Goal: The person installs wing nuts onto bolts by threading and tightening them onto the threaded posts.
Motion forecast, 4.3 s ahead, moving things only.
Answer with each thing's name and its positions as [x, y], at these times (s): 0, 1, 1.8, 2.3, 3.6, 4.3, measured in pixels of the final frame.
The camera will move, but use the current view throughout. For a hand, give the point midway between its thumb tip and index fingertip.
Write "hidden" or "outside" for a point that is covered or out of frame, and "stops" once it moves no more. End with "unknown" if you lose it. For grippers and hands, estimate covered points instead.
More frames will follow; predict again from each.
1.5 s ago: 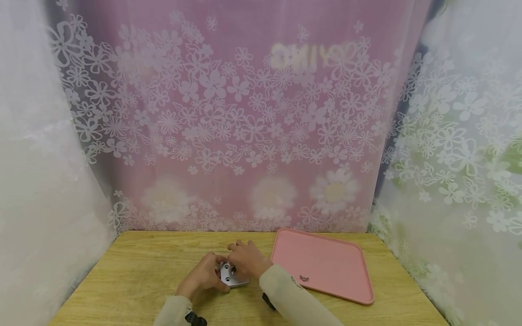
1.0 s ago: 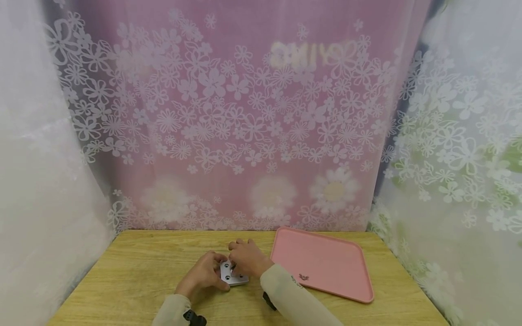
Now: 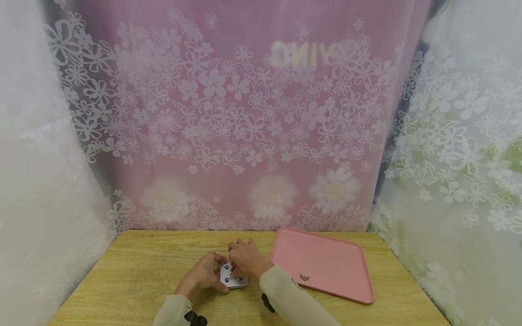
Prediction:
metal wing nut: [305, 277] [305, 277] [305, 277] [305, 277] [292, 276] [285, 286]
left hand: [234, 276] [234, 274] [261, 276] [278, 296] [285, 298] [285, 298]
right hand: [239, 274] [240, 272] [282, 253] [304, 268] [303, 279] [295, 288]

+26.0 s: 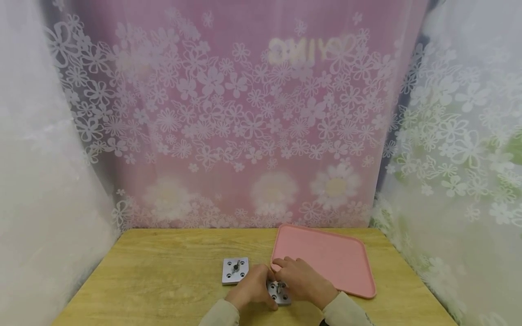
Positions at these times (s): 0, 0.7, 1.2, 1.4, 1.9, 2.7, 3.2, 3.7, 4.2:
right hand: [284, 287] [284, 275] [284, 286] [286, 286] [286, 279] [284, 285] [289, 284] [287, 278] [286, 285]

